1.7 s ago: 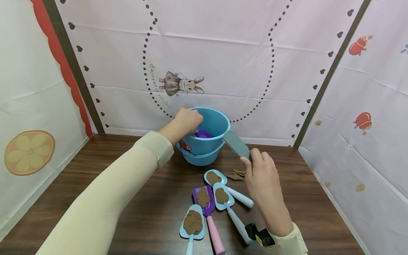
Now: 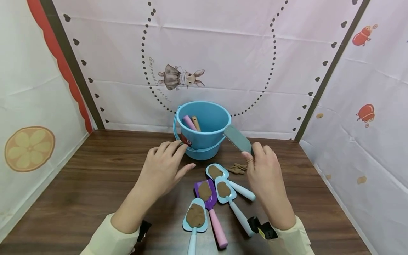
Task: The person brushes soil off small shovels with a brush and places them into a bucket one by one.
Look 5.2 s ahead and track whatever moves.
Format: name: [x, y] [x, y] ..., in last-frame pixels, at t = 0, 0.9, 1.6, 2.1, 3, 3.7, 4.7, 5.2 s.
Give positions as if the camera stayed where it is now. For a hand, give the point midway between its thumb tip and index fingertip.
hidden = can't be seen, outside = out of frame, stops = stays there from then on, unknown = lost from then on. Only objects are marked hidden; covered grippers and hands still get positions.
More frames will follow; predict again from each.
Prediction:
gray-green brush: [241, 142] [238, 142] [238, 143] [235, 145] [209, 158] [222, 154] [217, 154] [214, 159]
light blue shovel: [194, 229] [194, 224] [191, 220] [175, 177] [191, 154] [192, 158] stops
left hand: [183, 157] [186, 248] [174, 233] [162, 181] [179, 155] [181, 161] [179, 163] [179, 164]
right hand: [238, 154] [235, 154] [235, 154] [233, 156] [210, 170] [220, 163] [214, 165] [214, 166]

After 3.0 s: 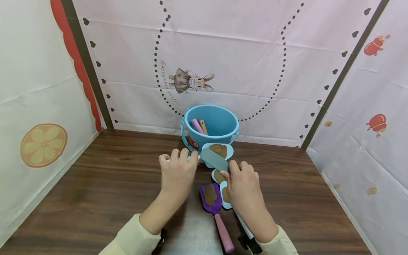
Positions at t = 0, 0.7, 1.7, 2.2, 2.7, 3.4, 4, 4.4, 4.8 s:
gray-green brush: [218, 161] [230, 158] [226, 158] [222, 162] [212, 166] [236, 153] [232, 156] [218, 163] [231, 155]
light blue shovel: [201, 157] [202, 161] [199, 162] [200, 163] [197, 161] [197, 166] stops
left hand: [188, 157] [190, 163] [188, 165] stops
right hand: [218, 173] [228, 166] [223, 168] [222, 170] [214, 175] [232, 164] [227, 165] [216, 171] [225, 165]

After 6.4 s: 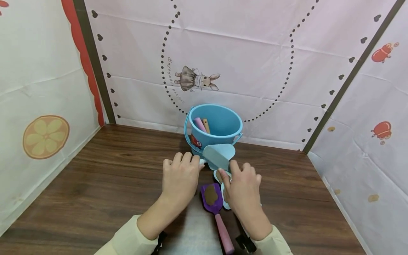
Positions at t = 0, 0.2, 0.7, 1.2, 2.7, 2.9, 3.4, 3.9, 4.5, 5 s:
gray-green brush: [220, 160] [236, 154] [247, 150] [245, 150] [227, 157] [217, 164] [235, 154] [242, 150] [237, 153] [224, 161]
light blue shovel: [203, 161] [205, 162] [206, 161] [203, 160] [209, 168] stops
left hand: [192, 164] [194, 165] [194, 165] [193, 163] [202, 168] [201, 168] [204, 171] stops
right hand: [218, 170] [232, 164] [242, 160] [240, 160] [225, 168] [218, 174] [231, 164] [237, 162] [234, 164] [225, 171]

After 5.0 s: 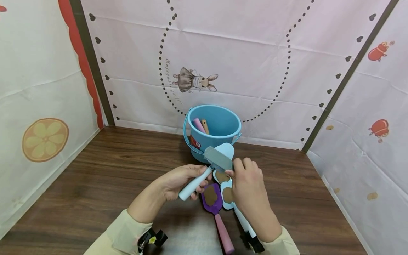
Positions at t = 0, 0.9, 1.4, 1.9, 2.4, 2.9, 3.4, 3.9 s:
gray-green brush: [222, 161] [240, 151] [250, 150] [252, 149] [253, 148] [254, 148] [254, 149] hidden
light blue shovel: [208, 171] [209, 172] [209, 172] [207, 166] [204, 124] [210, 130] [207, 131] [203, 132]
left hand: [200, 172] [201, 174] [201, 173] [200, 168] [194, 126] [198, 125] stops
right hand: [224, 171] [237, 163] [245, 160] [247, 158] stops

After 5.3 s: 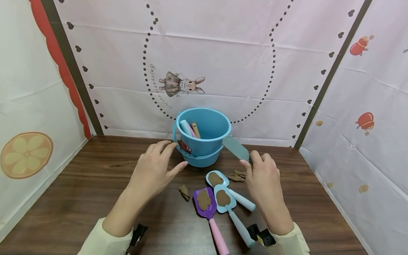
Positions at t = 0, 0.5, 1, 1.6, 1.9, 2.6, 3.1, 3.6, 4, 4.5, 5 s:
gray-green brush: [239, 151] [239, 151] [238, 152] [239, 151] [238, 152] [236, 152] [221, 160] [211, 166] [202, 173] [209, 168] [212, 165]
purple shovel with pink handle: [211, 220] [211, 220] [211, 220] [212, 221] [206, 220] [181, 179] [178, 166] [181, 169] [182, 170] stops
left hand: [174, 153] [177, 161] [201, 214] [204, 223] [199, 224] [170, 181] [170, 166] [170, 167] [173, 171] [173, 172] [172, 175]
right hand: [237, 161] [236, 161] [235, 162] [236, 162] [236, 162] [233, 164] [220, 170] [210, 176] [203, 179] [209, 175] [212, 174]

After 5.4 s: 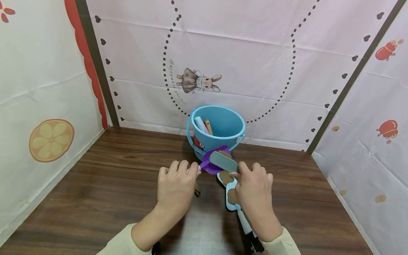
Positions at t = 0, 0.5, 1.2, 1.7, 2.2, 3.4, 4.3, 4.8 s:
gray-green brush: [227, 164] [215, 169] [217, 166] [229, 158] [238, 154] [241, 154] [233, 157] [213, 170]
right hand: [228, 172] [218, 175] [220, 174] [227, 170] [233, 167] [239, 166] [230, 169] [213, 180]

